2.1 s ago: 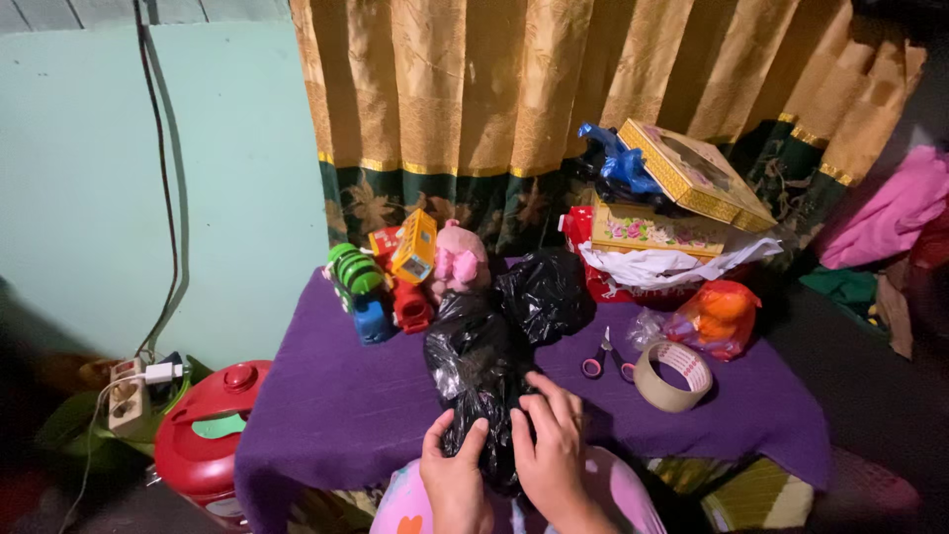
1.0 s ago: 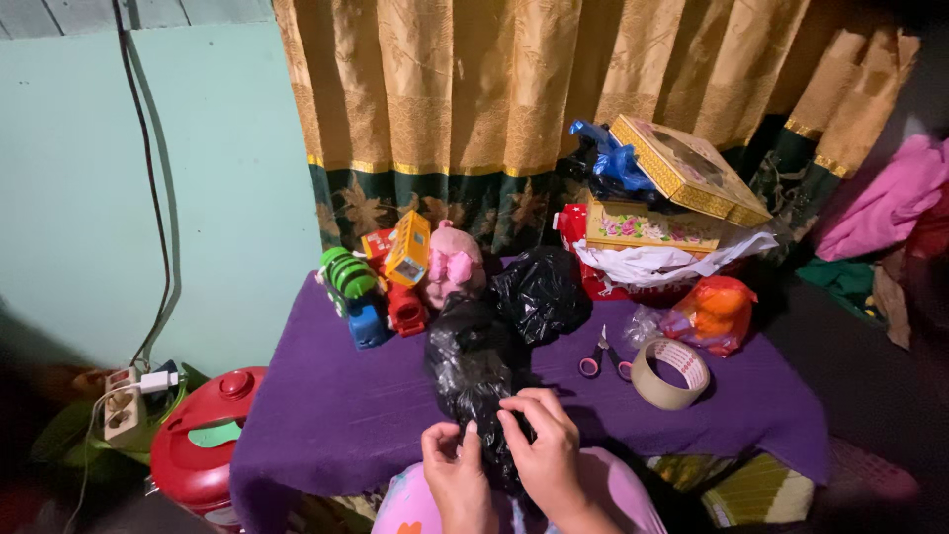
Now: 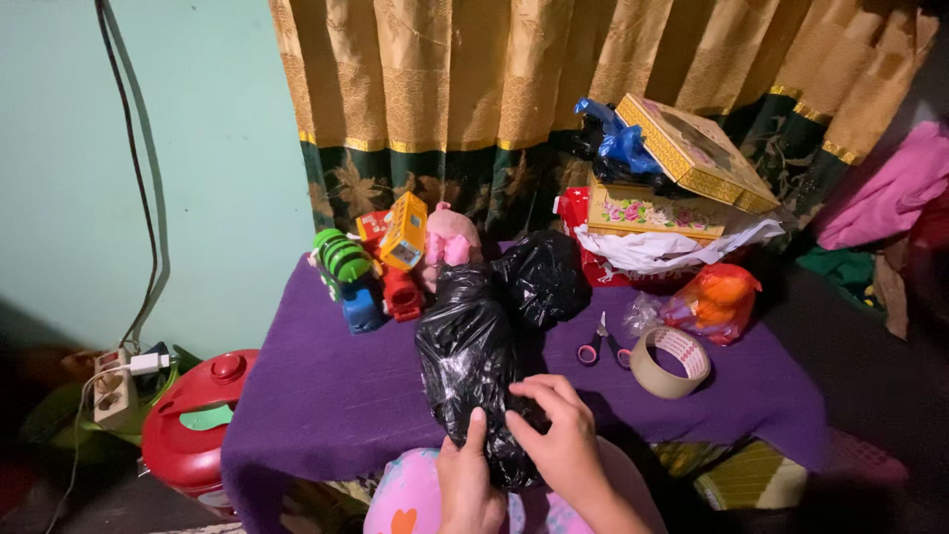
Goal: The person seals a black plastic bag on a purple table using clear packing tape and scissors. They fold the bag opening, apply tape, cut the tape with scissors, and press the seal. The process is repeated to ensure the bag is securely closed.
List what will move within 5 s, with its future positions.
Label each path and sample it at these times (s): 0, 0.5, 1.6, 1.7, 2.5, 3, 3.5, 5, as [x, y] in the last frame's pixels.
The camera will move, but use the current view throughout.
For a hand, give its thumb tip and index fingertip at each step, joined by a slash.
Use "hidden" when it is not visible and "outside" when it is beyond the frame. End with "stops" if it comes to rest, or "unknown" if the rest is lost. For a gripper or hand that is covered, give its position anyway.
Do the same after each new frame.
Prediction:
black plastic bag: [469, 368] [458, 354] [476, 364] [480, 366] [478, 363] [481, 358] [504, 360] [530, 342]
left hand: [475, 413]/[484, 404] [491, 416]/[492, 403] [480, 406]/[496, 403] [484, 407]/[498, 402] [482, 408]/[495, 402] [481, 414]/[480, 392] [475, 377]/[446, 304] [525, 317]/[502, 302]
right hand: [512, 413]/[517, 385] [509, 431]/[498, 409] [515, 433]/[509, 393] [519, 418]/[514, 393] [516, 453]/[494, 396] [541, 396]/[520, 374] [545, 338]/[530, 324] [516, 278]/[508, 272]

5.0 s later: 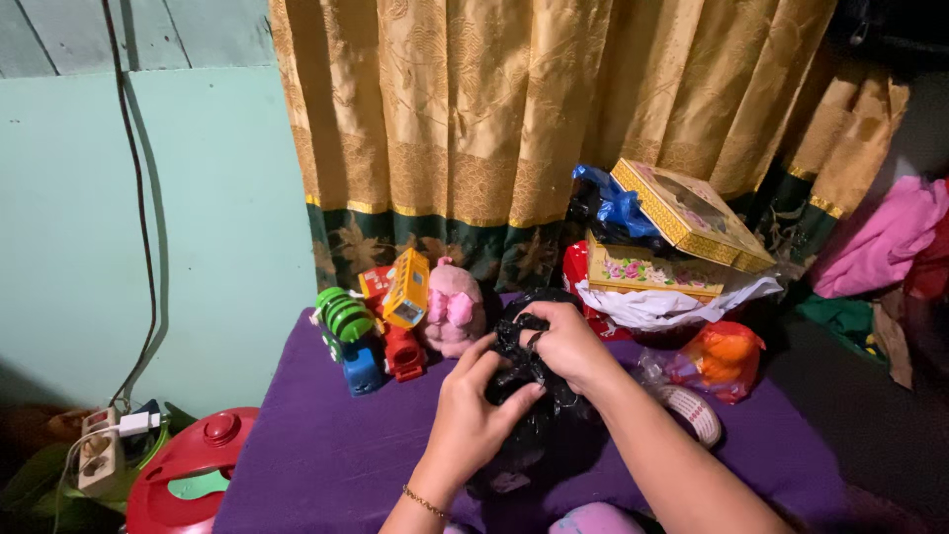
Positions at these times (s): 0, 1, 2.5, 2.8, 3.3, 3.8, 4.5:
black plastic bag: [534, 408] [511, 404] [511, 397] [507, 406] [513, 412] [509, 417] [511, 409]
left hand: [528, 384]/[505, 368] [500, 363]/[489, 356] [501, 359]/[496, 350] [510, 363]/[495, 354] [486, 364]/[486, 354] [489, 374]/[487, 331] [493, 369]/[495, 345]
right hand: [518, 338]/[510, 332] [519, 360]/[520, 346] [516, 367]/[519, 354] [513, 377]/[513, 369] [528, 371]/[540, 330] [508, 365]/[506, 342] [531, 367]/[526, 342]

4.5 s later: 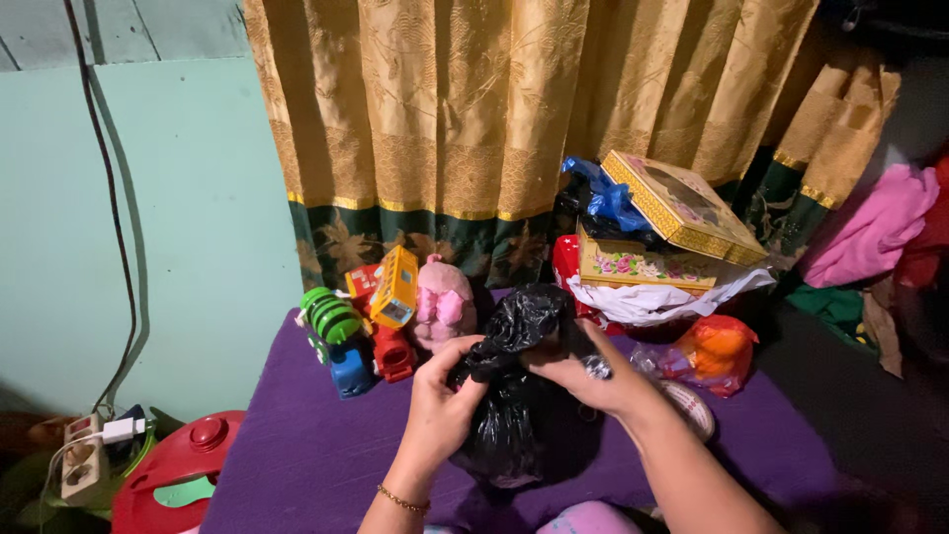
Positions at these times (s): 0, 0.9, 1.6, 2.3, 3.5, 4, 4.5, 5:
black plastic bag: [507, 411] [503, 403] [512, 399] [506, 389] [498, 395] [512, 392] [523, 402] [513, 401]
left hand: [488, 371]/[489, 346] [477, 373]/[476, 343] [485, 370]/[486, 352] [464, 372]/[457, 352] [469, 370]/[454, 349] [483, 384]/[489, 367] [509, 386]/[487, 362] [480, 407]/[486, 354]
right hand: [527, 367]/[522, 341] [525, 362]/[517, 314] [506, 371]/[504, 333] [530, 356]/[533, 375] [513, 348]/[499, 339] [519, 349]/[516, 351] [517, 346]/[515, 332] [503, 365]/[498, 334]

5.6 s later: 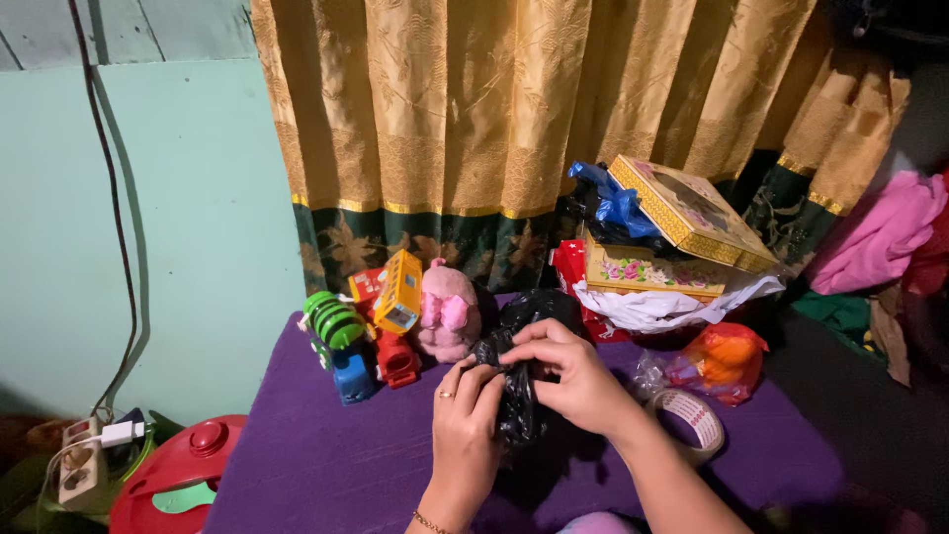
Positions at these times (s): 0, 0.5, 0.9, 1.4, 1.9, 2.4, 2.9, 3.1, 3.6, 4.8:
black plastic bag: [517, 408] [515, 415] [512, 419] [512, 423] [506, 424] [502, 414] [499, 414] [503, 409] [494, 406] [495, 417]
left hand: [495, 408]/[500, 372] [500, 392]/[488, 368] [485, 380]/[494, 360] [494, 412]/[492, 382] [482, 411]/[490, 386] [504, 411]/[499, 392] [479, 405]/[482, 387] [481, 406]/[484, 390] [478, 395]/[477, 382] [480, 399]/[479, 379]
right hand: [525, 384]/[506, 360] [524, 376]/[518, 355] [510, 403]/[513, 368] [521, 382]/[509, 375] [509, 405]/[503, 382] [515, 385]/[510, 379] [512, 404]/[506, 381] [521, 392]/[520, 347] [500, 398]/[496, 390] [500, 387]/[494, 381]

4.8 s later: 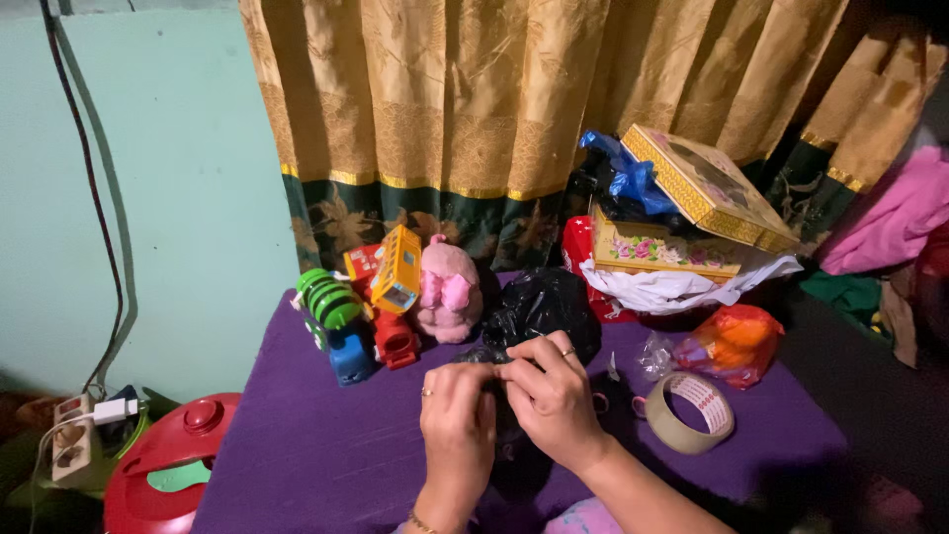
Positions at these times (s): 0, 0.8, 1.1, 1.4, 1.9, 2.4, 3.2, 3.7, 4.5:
left hand: [488, 389]/[487, 368] [490, 406]/[492, 379] [504, 421]/[487, 378] [502, 406]/[490, 389] [500, 399]/[483, 372] [499, 418]/[486, 373] [501, 399]/[488, 386] [497, 398]/[489, 392] [512, 401]/[518, 378]
right hand: [510, 376]/[503, 370] [501, 426]/[504, 369] [506, 411]/[507, 375] [511, 400]/[513, 374] [505, 393]/[503, 373] [516, 392]/[511, 374] [510, 391]/[506, 378] [507, 402]/[520, 369] [527, 401]/[527, 391]

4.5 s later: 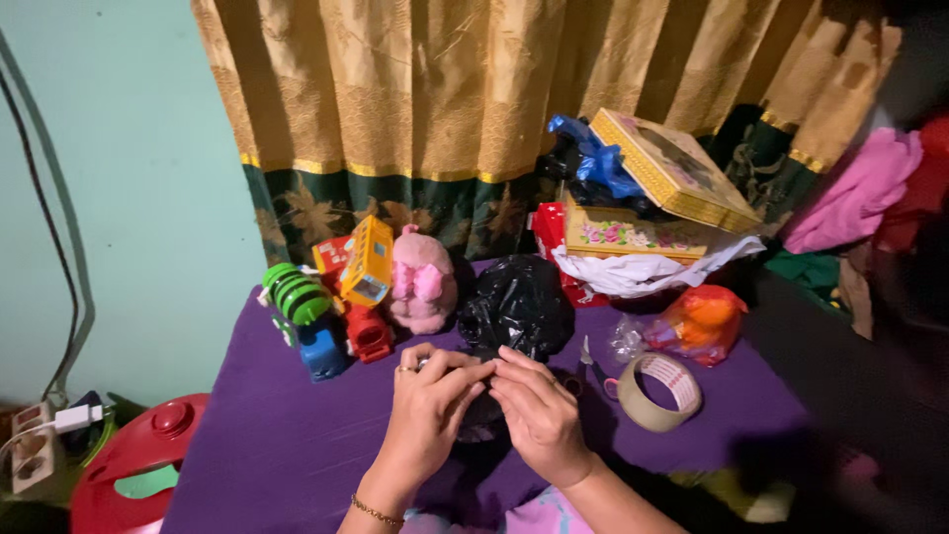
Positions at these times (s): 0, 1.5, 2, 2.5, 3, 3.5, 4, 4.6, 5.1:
black plastic bag: [482, 403] [490, 392] [496, 401] [487, 435] [524, 473] [517, 487] [509, 480] stops
roll of clear packing tape: [658, 392] [612, 384] [597, 383] [562, 390] [531, 377] [516, 392] [525, 394] stops
left hand: [480, 388]/[485, 365] [486, 400]/[485, 391] [489, 416]/[491, 405] [467, 418]/[462, 412] [511, 449]/[503, 445] [522, 452]/[515, 450] [523, 430]/[516, 424] [524, 424]/[515, 421] [514, 424]/[505, 422]
right hand: [496, 387]/[495, 377] [632, 358]/[607, 337] [597, 355]/[579, 343] [572, 374]/[559, 357] [541, 353]/[524, 336] [507, 381]/[501, 359] [532, 373]/[514, 358] [531, 376]/[535, 373] [545, 366]/[550, 364]

